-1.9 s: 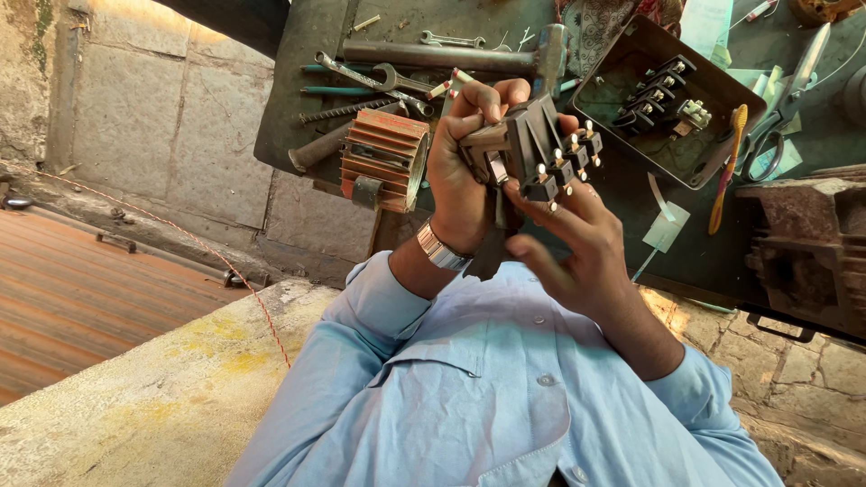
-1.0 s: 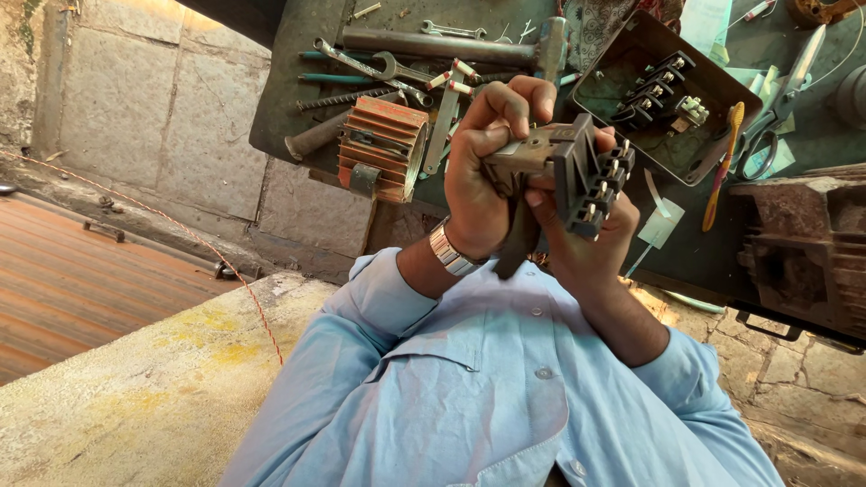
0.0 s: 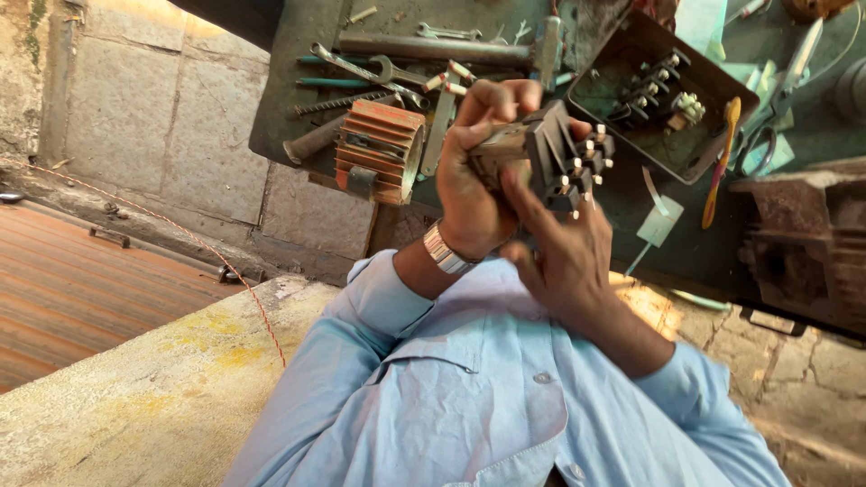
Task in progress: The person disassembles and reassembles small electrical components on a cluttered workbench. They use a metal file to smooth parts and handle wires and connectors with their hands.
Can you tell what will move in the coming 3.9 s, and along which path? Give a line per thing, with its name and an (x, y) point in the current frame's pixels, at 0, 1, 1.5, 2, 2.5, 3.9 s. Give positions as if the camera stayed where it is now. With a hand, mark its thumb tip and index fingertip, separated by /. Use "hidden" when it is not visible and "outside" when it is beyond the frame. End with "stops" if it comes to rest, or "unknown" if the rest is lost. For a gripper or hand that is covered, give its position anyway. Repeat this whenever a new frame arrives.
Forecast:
black contact carrier with metal bracket: (544, 152) (580, 163) (636, 192) (686, 196) (652, 184) (619, 245)
left hand: (481, 120)/(503, 125) (521, 109)/(541, 117) (578, 134)/(598, 145) (629, 145)/(650, 160) (604, 128)/(621, 155) (626, 179)/(633, 201)
right hand: (500, 240)/(507, 170) (500, 251)/(539, 161) (543, 274)/(580, 186) (612, 305)/(613, 214) (599, 300)/(598, 223) (677, 223)/(674, 189)

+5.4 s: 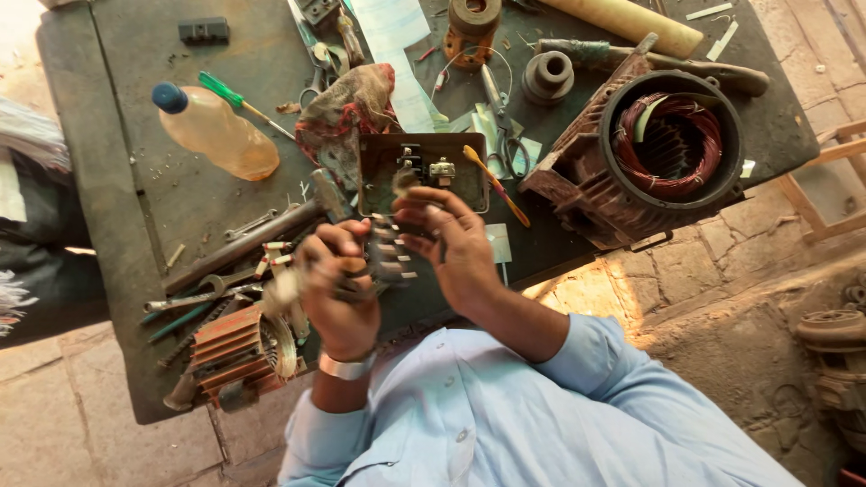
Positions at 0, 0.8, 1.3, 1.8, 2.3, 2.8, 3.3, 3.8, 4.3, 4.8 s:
black contact carrier with metal bracket: (363, 257) (376, 244) (355, 262) (349, 259) (354, 265) (367, 261) (350, 271) (363, 271) (356, 277) (319, 280)
left hand: (331, 262)/(339, 275) (332, 232)/(390, 194) (314, 243)/(335, 218) (307, 245)/(331, 215) (310, 251)/(331, 221) (317, 250)/(352, 239) (297, 244)/(343, 253) (298, 245)/(343, 264) (292, 258)/(337, 261) (266, 262)/(313, 241)
right hand: (434, 209)/(419, 194) (391, 290)/(383, 274) (395, 326)/(391, 304) (393, 314)/(377, 298) (401, 320)/(371, 301) (399, 318)/(386, 312) (390, 334)/(380, 309) (390, 324)/(387, 314) (383, 324)/(360, 305) (390, 326)/(360, 310)

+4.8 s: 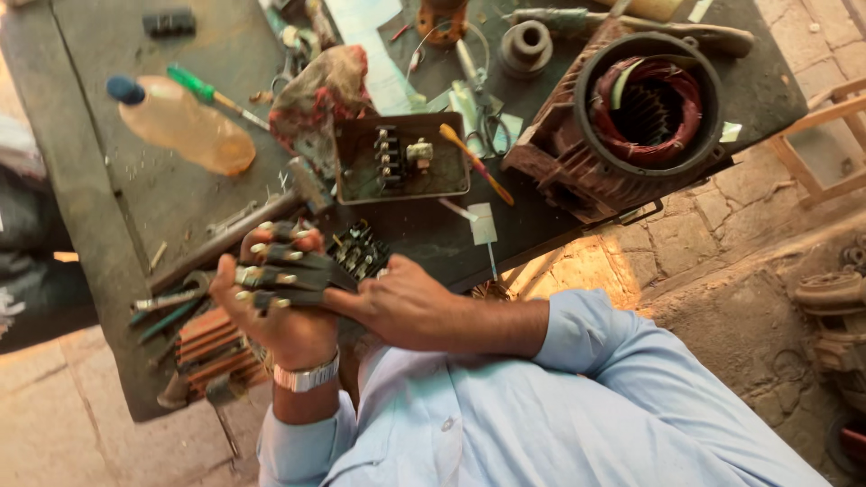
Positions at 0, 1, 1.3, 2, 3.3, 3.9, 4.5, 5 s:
black contact carrier with metal bracket: (288, 275) (309, 274) (311, 281) (322, 273) (292, 276) (309, 281) (309, 283) (330, 275)
left hand: (229, 260)/(277, 235) (250, 256)/(292, 223) (253, 260)/(289, 227) (253, 259)/(293, 232) (240, 268)/(274, 242) (252, 263)/(296, 230) (249, 264)/(301, 229) (245, 259)/(309, 257)
right hand: (372, 314)/(341, 301) (368, 313)/(346, 305) (361, 314)/(330, 302) (376, 310)/(364, 306) (361, 326)/(341, 307) (380, 319)/(360, 308) (378, 317)/(367, 314) (377, 314)/(369, 308)

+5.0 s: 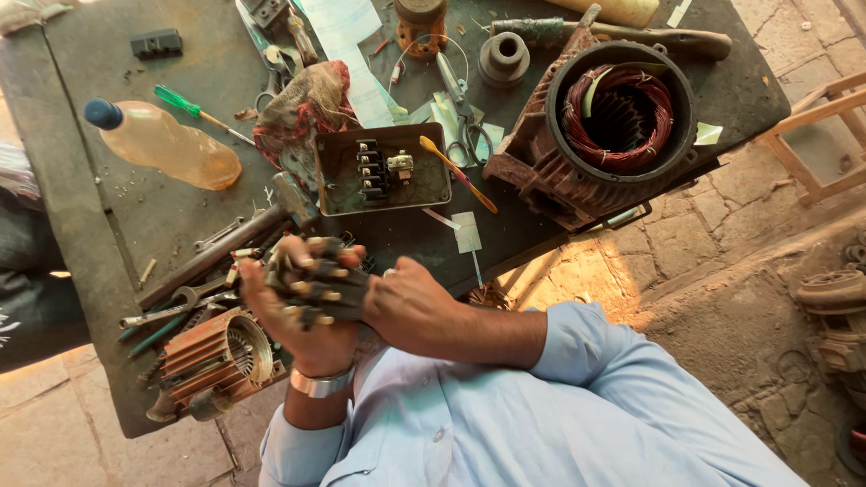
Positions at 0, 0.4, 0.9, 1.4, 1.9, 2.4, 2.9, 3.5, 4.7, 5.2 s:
black contact carrier with metal bracket: (321, 283) (300, 283) (307, 279) (325, 280) (320, 284) (295, 278) (328, 261) (307, 276) (317, 291) (315, 295)
dark strip of sandpaper: hidden hidden hidden hidden hidden hidden hidden (402, 293) (378, 319) (374, 323)
left hand: (236, 268)/(300, 265) (235, 267)/(296, 268) (238, 272)/(283, 264) (247, 269)/(291, 258) (255, 269)/(295, 260) (236, 269)/(272, 257) (260, 253)/(296, 239) (237, 264)/(277, 240) (255, 279)/(292, 289) (254, 276)/(288, 289)
right hand: (370, 320)/(362, 314) (370, 318)/(355, 312) (371, 315)/(341, 307) (372, 323)/(373, 322) (364, 323)/(338, 314) (366, 318)/(341, 303) (366, 311)/(333, 284) (371, 293)/(363, 277) (350, 306)/(326, 293) (348, 318)/(320, 302)

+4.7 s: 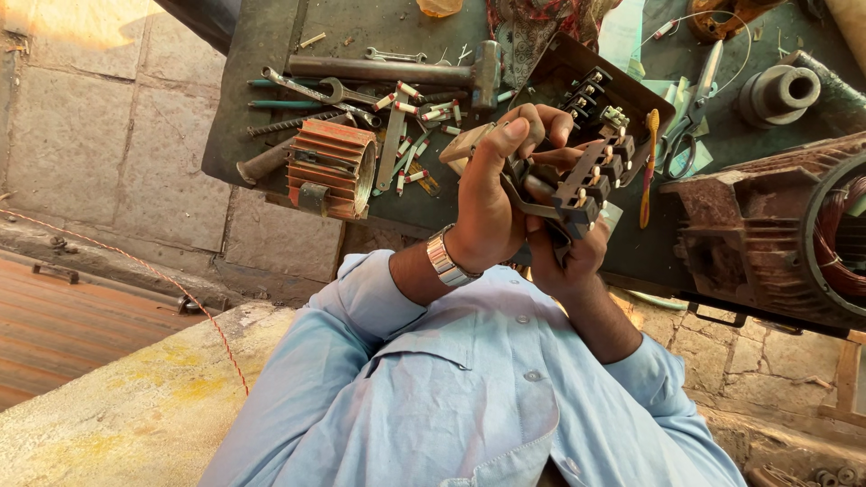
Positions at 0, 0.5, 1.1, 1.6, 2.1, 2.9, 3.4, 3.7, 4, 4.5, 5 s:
black contact carrier with metal bracket: (555, 179) (548, 181) (543, 174) (547, 175) (544, 187) (535, 192) (526, 189) (522, 188) (562, 259) (592, 260) (479, 129)
dark strip of sandpaper: (558, 243) (547, 245) hidden hidden (532, 247) hidden hidden hidden hidden hidden (702, 196)
left hand: (516, 123)/(525, 158) (514, 120)/(522, 155) (510, 117)/(538, 140) (507, 125)/(517, 153) (499, 126)/(508, 163) (494, 139)/(508, 156) (491, 134)/(508, 147) (476, 120)/(503, 131) (527, 243)/(573, 197) (549, 206)/(593, 202) (473, 133)/(470, 122)
right hand: (534, 213)/(533, 186) (519, 222)/(517, 189) (513, 228)/(519, 185) (507, 225)/(520, 175) (507, 243)/(514, 196) (480, 268)/(499, 187) (478, 253)/(489, 189) (504, 242)/(502, 230) (589, 222)/(589, 198) (571, 219)/(565, 203) (714, 205)/(720, 189)

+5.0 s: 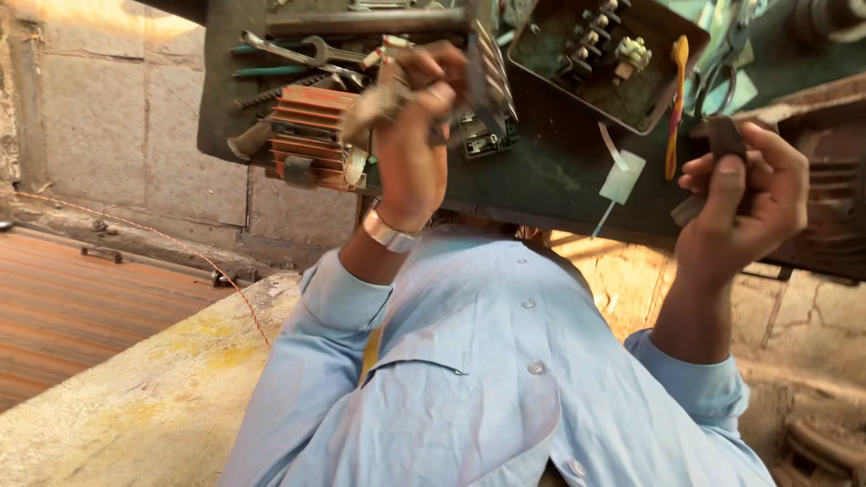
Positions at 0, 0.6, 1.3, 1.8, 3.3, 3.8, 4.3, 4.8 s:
black contact carrier with metal bracket: (453, 88) (568, 163) (599, 148) (537, 108) (529, 89) stops
dark strip of sandpaper: (721, 146) (620, 180) (654, 169) (573, 127) (569, 140) (552, 147) (573, 149) (558, 157)
black terminal block with metal contacts: (487, 133) (487, 133) (495, 107) (455, 103) (455, 81) stops
left hand: (444, 94)/(440, 81) (568, 142)/(573, 144) (500, 147)/(499, 60) (468, 138)/(433, 65) (561, 160)/(566, 118) (544, 148)/(543, 141) (494, 120)/(505, 113) (449, 123)/(419, 52)
right hand: (735, 156)/(743, 135) (575, 193)/(603, 144) (613, 174)/(641, 145) (534, 131)/(571, 87) (570, 147)/(579, 132) (549, 157)/(563, 142) (556, 152)/(570, 128) (557, 157)/(556, 155)

